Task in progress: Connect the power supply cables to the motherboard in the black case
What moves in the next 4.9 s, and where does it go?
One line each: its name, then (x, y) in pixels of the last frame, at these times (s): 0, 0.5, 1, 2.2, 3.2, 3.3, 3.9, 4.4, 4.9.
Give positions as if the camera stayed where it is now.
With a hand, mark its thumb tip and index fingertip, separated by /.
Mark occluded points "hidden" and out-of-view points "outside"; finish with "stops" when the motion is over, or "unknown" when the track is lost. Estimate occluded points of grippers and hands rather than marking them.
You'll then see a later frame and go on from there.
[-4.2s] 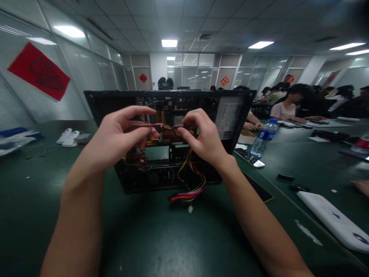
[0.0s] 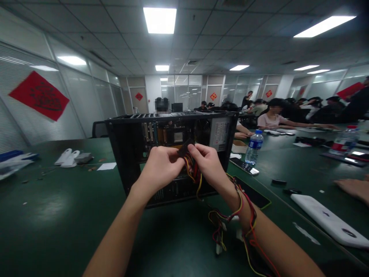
multicolored power supply cable bundle: (191, 165) (188, 172) (173, 158) (171, 155) (185, 171) (184, 171) (186, 168) (187, 170) (191, 173)
left hand: (182, 160)/(187, 166) (177, 166)/(189, 146) (157, 158)/(161, 139) (156, 154)/(161, 134) (176, 162)/(187, 149) (176, 161)/(187, 149) (182, 169)/(184, 151) (177, 160)/(180, 149) (175, 163)/(172, 167)
right hand: (187, 145)/(189, 159) (179, 153)/(184, 165) (206, 203)/(191, 195) (202, 212)/(206, 212) (176, 158)/(180, 164) (175, 158)/(179, 163) (195, 154)/(188, 149) (178, 158)/(174, 156) (183, 163)/(182, 160)

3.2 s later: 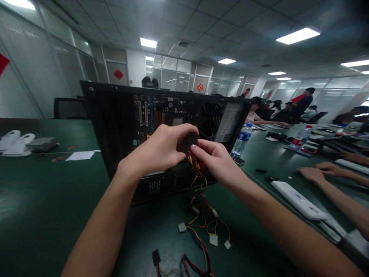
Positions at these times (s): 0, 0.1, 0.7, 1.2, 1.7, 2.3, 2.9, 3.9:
multicolored power supply cable bundle: (196, 163) (196, 163) (195, 160) (192, 162) (188, 164) stops
left hand: (184, 152)/(199, 137) (184, 151)/(198, 136) (190, 160)/(191, 139) (180, 150)/(182, 138) (172, 153)/(167, 158) (172, 153)/(168, 156) (173, 152)/(169, 157) (174, 152)/(169, 159)
right hand: (188, 147)/(187, 155) (186, 147)/(186, 154) (203, 143)/(196, 137) (181, 148)/(175, 144) (178, 153)/(176, 150) (176, 153)/(174, 149) (177, 152)/(175, 149) (183, 147)/(180, 149)

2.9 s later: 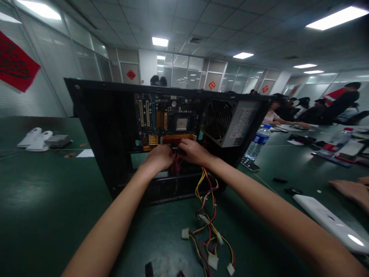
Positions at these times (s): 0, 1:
right hand: (181, 154)/(179, 151) (187, 149)/(184, 151)

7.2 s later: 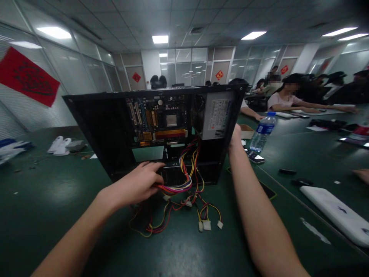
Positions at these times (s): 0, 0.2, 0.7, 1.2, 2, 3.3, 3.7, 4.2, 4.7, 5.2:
multicolored power supply cable bundle: (184, 181) (182, 178) (175, 175) (175, 166) (176, 178) (185, 168) stops
left hand: (157, 188)/(162, 190) (157, 177)/(161, 178) (149, 159)/(150, 149) (154, 155)/(152, 132) (158, 152)/(161, 124) (167, 149)/(166, 156) (169, 150)/(168, 156) (167, 150)/(166, 155) (167, 149)/(167, 152) (168, 149)/(167, 152)

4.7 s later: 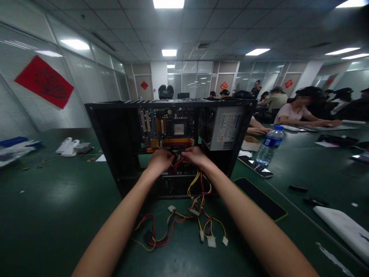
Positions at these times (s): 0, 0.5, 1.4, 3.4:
multicolored power supply cable bundle: (190, 177) (191, 178) (188, 172) (182, 190)
left hand: (173, 156)/(173, 159) (174, 156)/(173, 159) (174, 151)/(170, 154) (184, 223)/(175, 202)

